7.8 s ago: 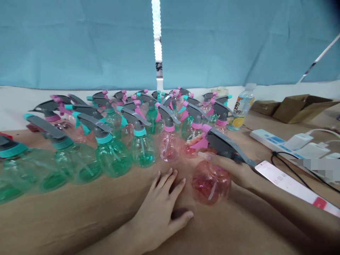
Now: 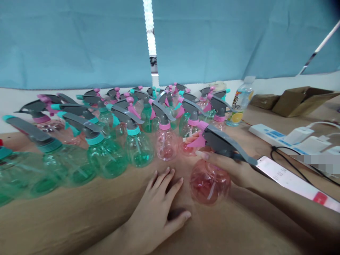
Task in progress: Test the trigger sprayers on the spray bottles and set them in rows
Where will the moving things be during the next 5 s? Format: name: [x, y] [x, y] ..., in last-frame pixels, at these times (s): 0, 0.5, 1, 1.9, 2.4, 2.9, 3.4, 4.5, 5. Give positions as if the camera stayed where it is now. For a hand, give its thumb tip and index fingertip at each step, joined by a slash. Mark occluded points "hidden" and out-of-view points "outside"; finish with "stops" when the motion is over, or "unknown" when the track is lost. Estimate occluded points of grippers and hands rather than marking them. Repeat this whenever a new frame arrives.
pink spray bottle: hidden [211, 171] [212, 171] [214, 172] [213, 170] [213, 174] [213, 175] [250, 125] [235, 122]

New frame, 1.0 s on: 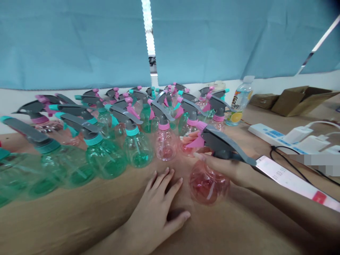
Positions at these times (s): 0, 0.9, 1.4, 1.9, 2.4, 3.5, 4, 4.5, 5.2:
pink spray bottle: [211, 171] [214, 172] [212, 170] [212, 174] [212, 176] [251, 124] [235, 122] [236, 121] [234, 130]
right hand: [197, 155]/[192, 144] [207, 159]/[205, 156] [197, 157]/[194, 153] [192, 160]/[187, 145] [199, 177]/[192, 152] [251, 128]/[245, 118] [237, 125]/[233, 114] [240, 127]/[240, 112] [172, 207]/[166, 200]

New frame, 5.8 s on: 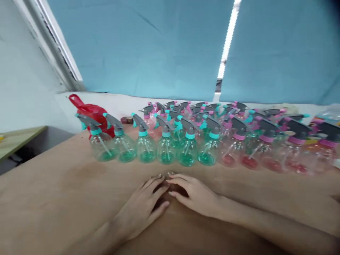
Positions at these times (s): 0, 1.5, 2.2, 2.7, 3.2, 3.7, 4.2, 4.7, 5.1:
green spray bottle: [101, 142] hidden [106, 157] [168, 174] [253, 183] [264, 175] [276, 175] stops
right hand: [174, 194]/[167, 182] [130, 176]/[121, 169] [123, 189]/[121, 173] [171, 198]/[171, 162] [261, 167]/[250, 148] [266, 156]/[263, 144] [273, 160]/[263, 152] [272, 162]/[272, 166] [268, 162]/[265, 164]

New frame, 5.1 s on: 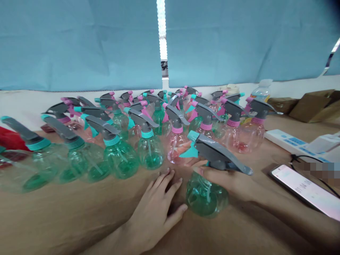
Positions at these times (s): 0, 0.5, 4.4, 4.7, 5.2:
right hand: [195, 170]/[190, 175] [192, 166]/[181, 161] [199, 165]/[192, 160] [200, 166]/[197, 164] [204, 168]/[201, 171]

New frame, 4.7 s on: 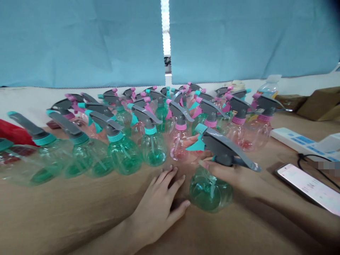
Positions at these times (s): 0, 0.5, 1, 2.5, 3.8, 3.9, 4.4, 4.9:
right hand: [203, 163]/[201, 161] [208, 165]/[205, 168] [208, 164]/[204, 168] [208, 163]/[209, 159] [207, 164]/[208, 167] [208, 162]/[212, 166] [209, 161]/[215, 159] [209, 161]/[215, 159]

